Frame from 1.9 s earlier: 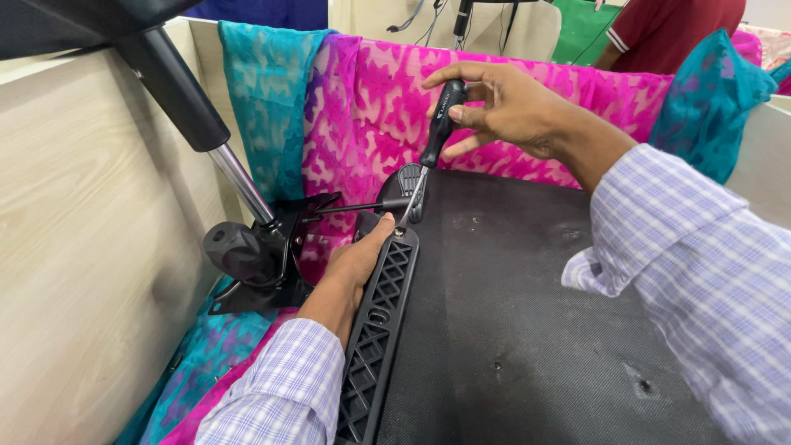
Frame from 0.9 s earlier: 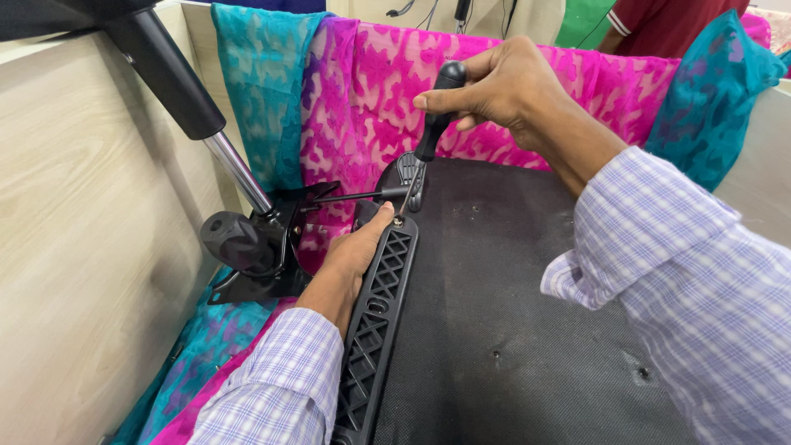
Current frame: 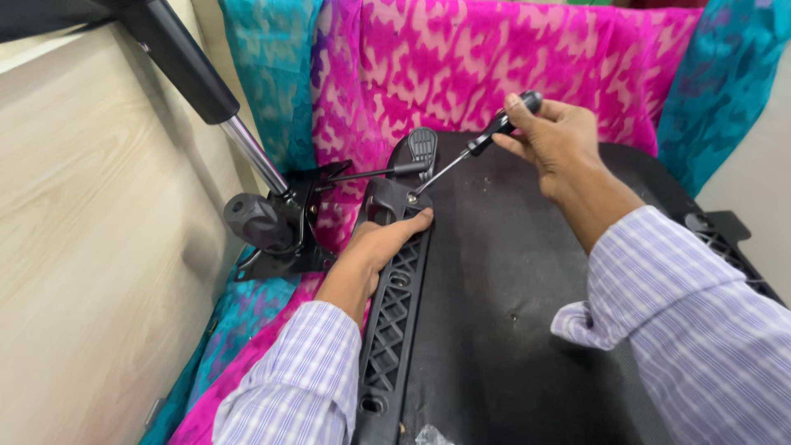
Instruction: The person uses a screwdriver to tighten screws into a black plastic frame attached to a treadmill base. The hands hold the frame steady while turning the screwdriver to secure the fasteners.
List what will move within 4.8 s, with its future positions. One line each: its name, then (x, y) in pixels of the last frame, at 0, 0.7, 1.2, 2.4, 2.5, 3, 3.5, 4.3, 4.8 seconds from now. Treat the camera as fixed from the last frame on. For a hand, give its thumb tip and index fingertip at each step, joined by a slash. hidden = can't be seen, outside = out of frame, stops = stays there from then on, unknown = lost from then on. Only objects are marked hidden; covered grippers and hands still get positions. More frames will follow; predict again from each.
black-handled screwdriver: (480, 143) (515, 150) (470, 140) (469, 155) (467, 154) (448, 141) (416, 130) (442, 126) (435, 112)
black plastic lattice armrest frame: (397, 281) (402, 294) (400, 289) (386, 295) (390, 288) (402, 289) stops
small metal screw: (412, 198) (417, 202) (410, 202) (397, 206) (401, 201) (403, 203) (400, 202) (409, 199) (409, 199)
left hand: (427, 214)/(414, 240) (445, 221)/(426, 227) (439, 217)/(398, 226) (400, 296)/(376, 295) (384, 292)/(401, 308) (399, 282)/(404, 322) (385, 278)/(383, 313) (398, 175)/(396, 212) (397, 174)/(402, 213)
right hand: (508, 97)/(505, 107) (564, 116)/(566, 126) (493, 88)/(518, 88) (496, 103)/(510, 114) (493, 99)/(512, 110) (465, 88)/(470, 93) (414, 90)/(406, 46) (452, 42)/(448, 62) (457, 14)/(447, 36)

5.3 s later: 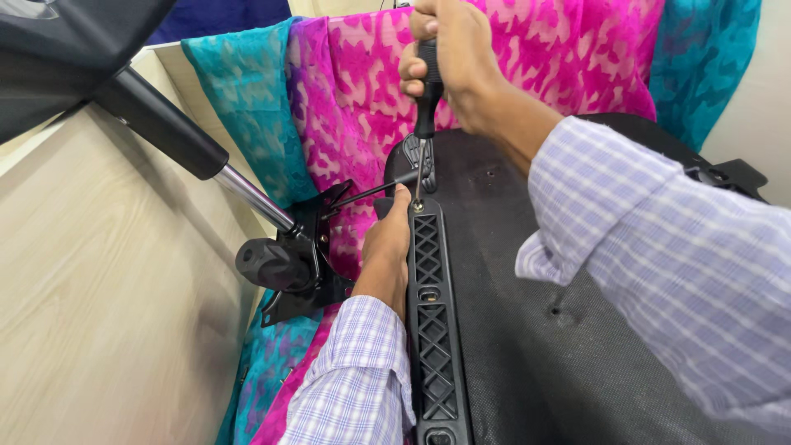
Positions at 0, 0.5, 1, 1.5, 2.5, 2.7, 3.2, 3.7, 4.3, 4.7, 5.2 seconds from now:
black-handled screwdriver: (425, 117) (420, 116) (413, 117) (410, 122) (416, 130) (418, 133) (427, 127) (421, 121) (417, 122) (421, 127) (424, 126)
left hand: (401, 184)/(402, 222) (400, 182)/(403, 218) (398, 182)/(403, 218) (403, 184)/(399, 227) (398, 184)/(398, 222) (402, 186)/(394, 224) (397, 183)/(386, 227) (400, 184)/(399, 225) (394, 186)/(398, 225) (398, 187)/(398, 228) (403, 183)/(392, 227)
right hand: (424, 0)/(434, 33) (409, 25)/(403, 44) (388, 8)/(422, 44) (419, 0)/(419, 49) (392, 68)/(402, 66) (399, 89)/(402, 72) (407, 72)/(432, 74) (395, 74)/(422, 64) (389, 71)/(421, 60) (391, 68)/(426, 73) (382, 43)/(403, 62)

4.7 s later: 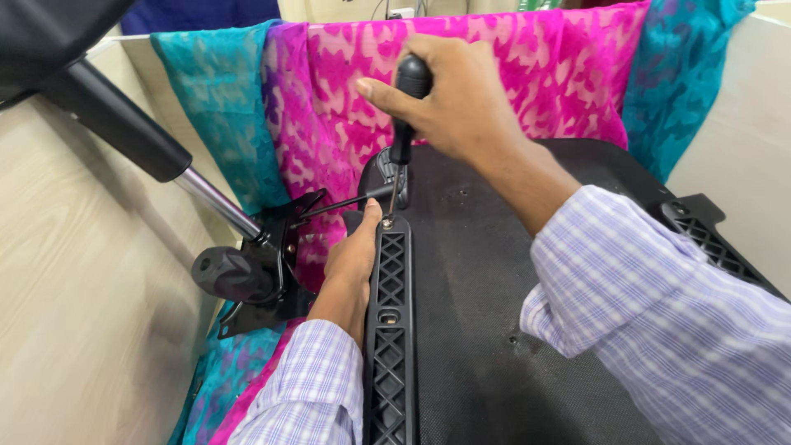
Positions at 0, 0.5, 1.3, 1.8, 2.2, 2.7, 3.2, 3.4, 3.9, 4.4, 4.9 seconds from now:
left hand: (376, 202)/(374, 243) (381, 199)/(368, 241) (378, 203)/(380, 243) (393, 237)/(400, 254) (397, 236)/(397, 250) (400, 240)/(400, 250) (397, 238)/(398, 255) (397, 239)/(398, 253) (396, 239)/(397, 255) stops
right hand: (373, 84)/(409, 92) (364, 59)/(385, 80) (387, 31)/(389, 87) (399, 103)/(414, 74) (392, 104)/(390, 57) (395, 122)/(379, 92) (395, 104)/(395, 84) (393, 113)/(390, 95) (393, 86)/(396, 92) (407, 49)/(409, 82) (393, 39)/(391, 79)

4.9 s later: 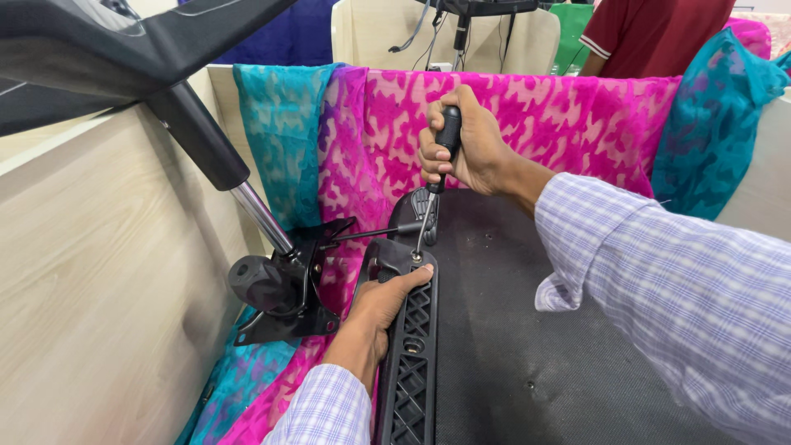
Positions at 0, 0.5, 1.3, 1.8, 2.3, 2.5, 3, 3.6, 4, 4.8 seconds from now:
black-handled screwdriver: (436, 180) (442, 178) (427, 177) (458, 187) (544, 228) (538, 283) (528, 274) (513, 227) (492, 236) (508, 268)
black plastic lattice armrest frame: (414, 345) (411, 342) (413, 339) (409, 340) (411, 326) (420, 347) (409, 352) (411, 329) (405, 355) (420, 344)
left hand: (428, 269)/(424, 287) (427, 272)/(423, 290) (426, 270)/(422, 289) (423, 269)/(419, 289) (410, 245)/(422, 266) (416, 239)/(425, 262) (413, 233)/(417, 250) (419, 237)/(388, 259) (412, 249)/(404, 274) (433, 347)/(434, 364)
right hand: (445, 91)/(439, 123) (456, 95)/(452, 116) (419, 85)/(421, 111) (486, 97)/(514, 127) (610, 176)/(612, 185) (586, 252)/(595, 253) (551, 256)/(563, 259) (543, 204)/(573, 210) (513, 205)/(543, 200) (534, 254)/(554, 252)

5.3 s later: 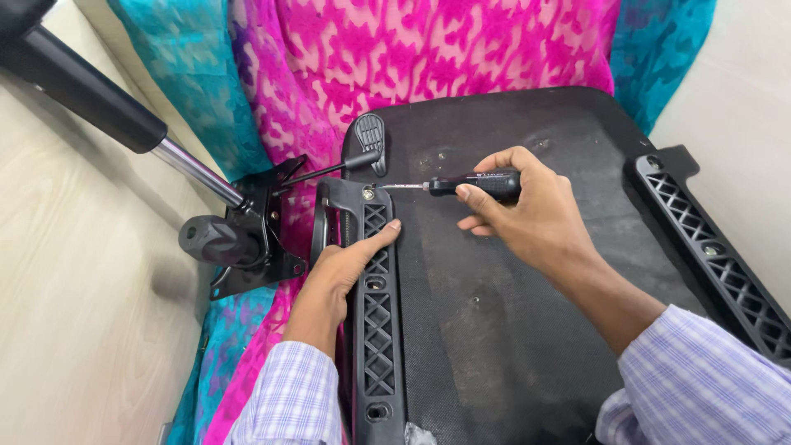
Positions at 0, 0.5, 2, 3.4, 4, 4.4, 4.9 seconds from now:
black-handled screwdriver: (446, 185) (444, 204) (487, 155) (380, 123) (371, 115) (369, 112) (354, 95)
left hand: (398, 226)/(380, 261) (388, 211)/(391, 225) (391, 184)/(373, 198) (398, 205)/(358, 215) (398, 206)/(359, 218) (351, 184)/(320, 187) (370, 159)/(381, 155)
right hand: (464, 189)/(479, 178) (452, 220)/(467, 223) (517, 134)/(510, 150) (378, 87)/(393, 86) (347, 49)/(362, 51) (344, 51)/(353, 47) outside/(343, 41)

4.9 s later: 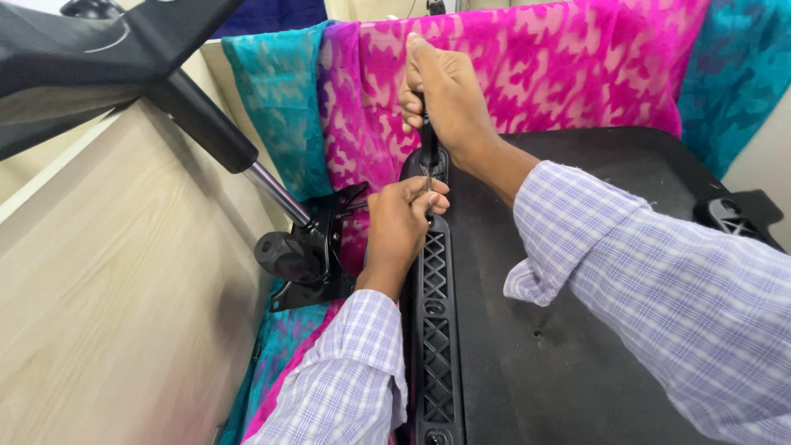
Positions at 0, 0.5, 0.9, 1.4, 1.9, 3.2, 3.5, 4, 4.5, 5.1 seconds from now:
black-handled screwdriver: (429, 138) (422, 152) (426, 149) (427, 147) (421, 153) (429, 154) (442, 151) (468, 177) (453, 168) (442, 150)
left hand: (433, 194)/(443, 191) (430, 196)/(439, 192) (425, 199)/(438, 197) (428, 194)/(441, 192) (423, 196)/(437, 197) (432, 167)/(446, 161) (394, 227)/(391, 254) (415, 211)/(424, 231) (417, 206)/(419, 231) (412, 200)/(404, 241)
right hand: (413, 35)/(424, 95) (400, 51)/(447, 91) (404, 61)/(423, 104) (415, 37)/(454, 89) (402, 95)/(397, 103) (429, 63)/(429, 98) (430, 87)/(441, 93) (473, 145)/(498, 134) (452, 118)/(473, 106) (432, 96)/(457, 86)

